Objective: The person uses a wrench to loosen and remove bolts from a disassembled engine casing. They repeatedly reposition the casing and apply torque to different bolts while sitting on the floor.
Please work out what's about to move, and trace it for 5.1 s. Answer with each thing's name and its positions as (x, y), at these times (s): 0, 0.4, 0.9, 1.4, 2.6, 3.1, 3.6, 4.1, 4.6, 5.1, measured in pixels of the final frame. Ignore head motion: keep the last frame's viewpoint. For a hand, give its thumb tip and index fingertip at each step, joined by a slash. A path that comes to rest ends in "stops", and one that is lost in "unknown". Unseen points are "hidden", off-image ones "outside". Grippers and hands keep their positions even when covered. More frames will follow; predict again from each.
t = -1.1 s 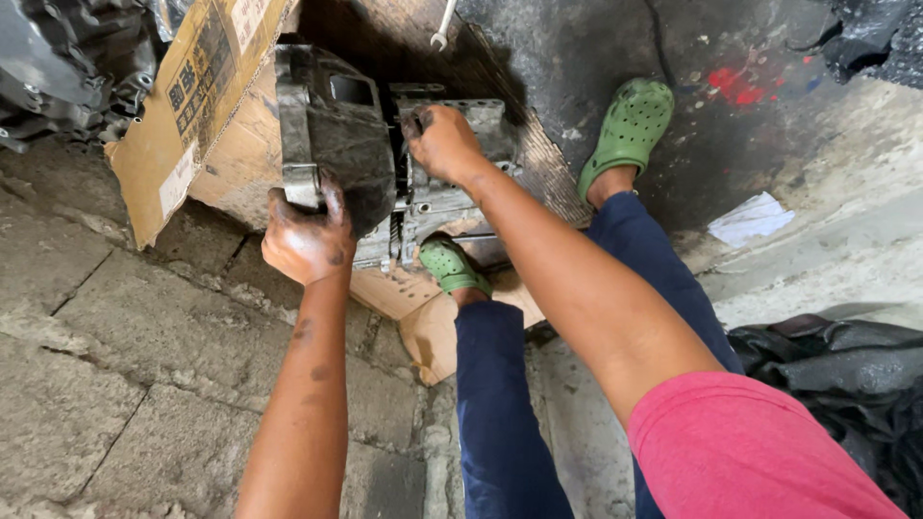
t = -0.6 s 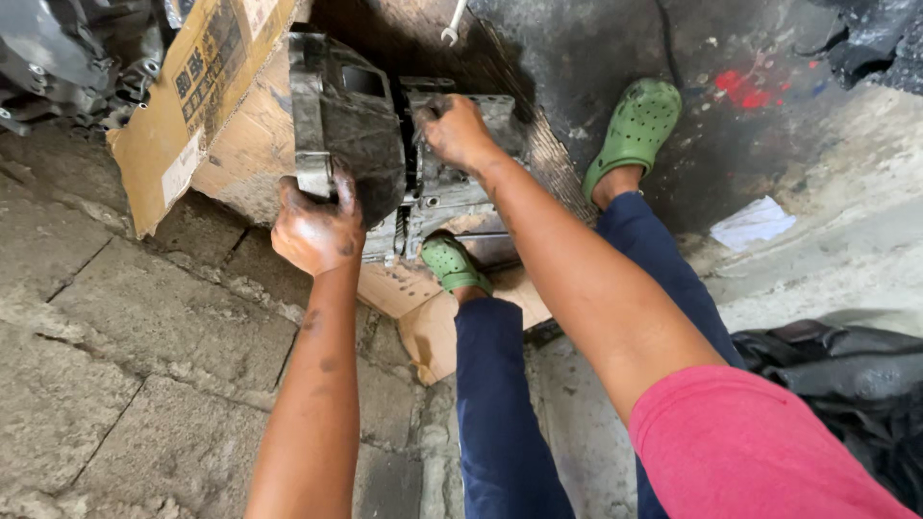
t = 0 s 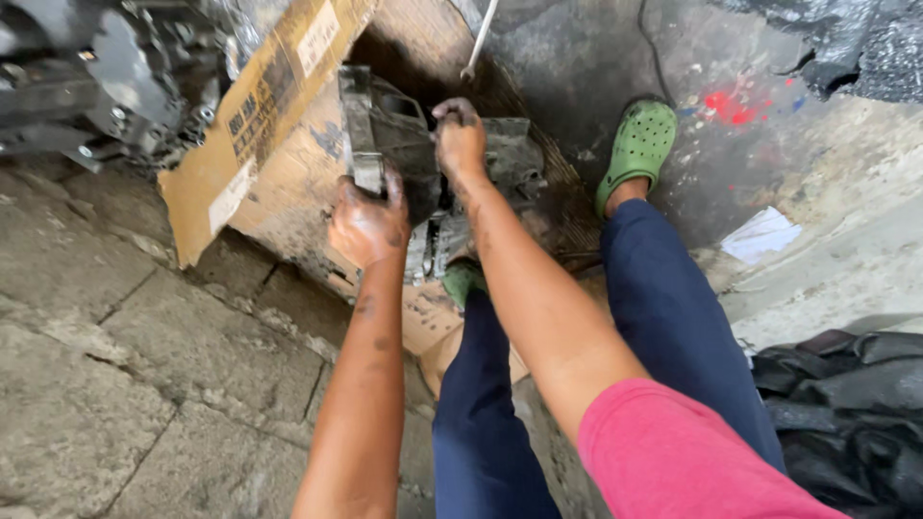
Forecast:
silver combination wrench: hidden hidden hidden hidden hidden hidden hidden hidden (448, 225) (451, 174)
left hand: (392, 169)/(347, 182) (397, 156)/(355, 169) (392, 157)/(345, 163) (386, 163)/(344, 175) (390, 164)/(340, 171) (371, 181)/(342, 210) (369, 185)/(340, 212) (372, 186)/(344, 215) (375, 187)/(346, 213) (380, 185)/(353, 216)
right hand: (445, 73)/(430, 79) (445, 30)/(433, 73) (443, 43)/(438, 77) (453, 65)/(445, 90) (504, 68)/(484, 103) (446, 36)/(437, 80) (445, 44)/(432, 75) (480, 62)/(463, 91) (486, 142)/(472, 163) (502, 97)/(478, 123)

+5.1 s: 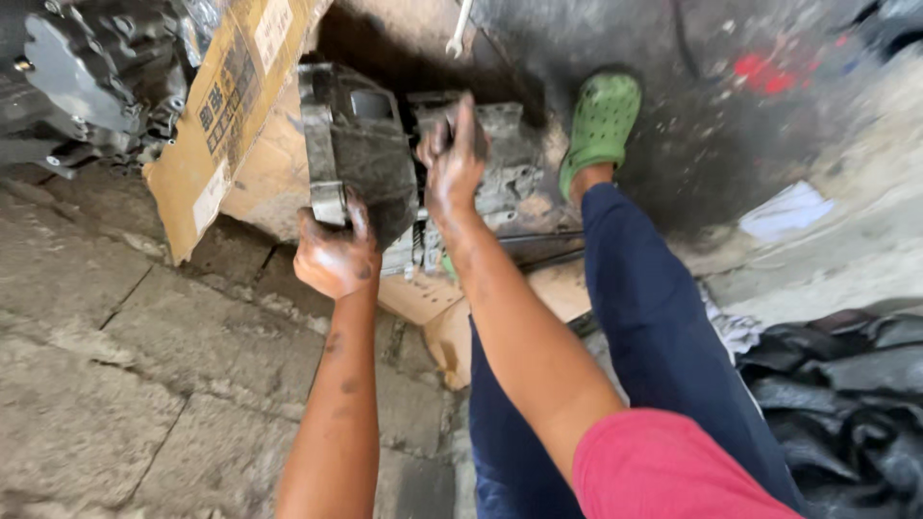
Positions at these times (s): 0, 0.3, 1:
grey metal engine casing: (408, 161) (418, 163) (376, 178)
silver combination wrench: (427, 180) (483, 113) (447, 13)
left hand: (354, 188)/(329, 221) (367, 189)/(336, 214) (373, 160)/(344, 187)
right hand: (482, 89)/(456, 120) outside/(559, 32) (398, 31)/(433, 55)

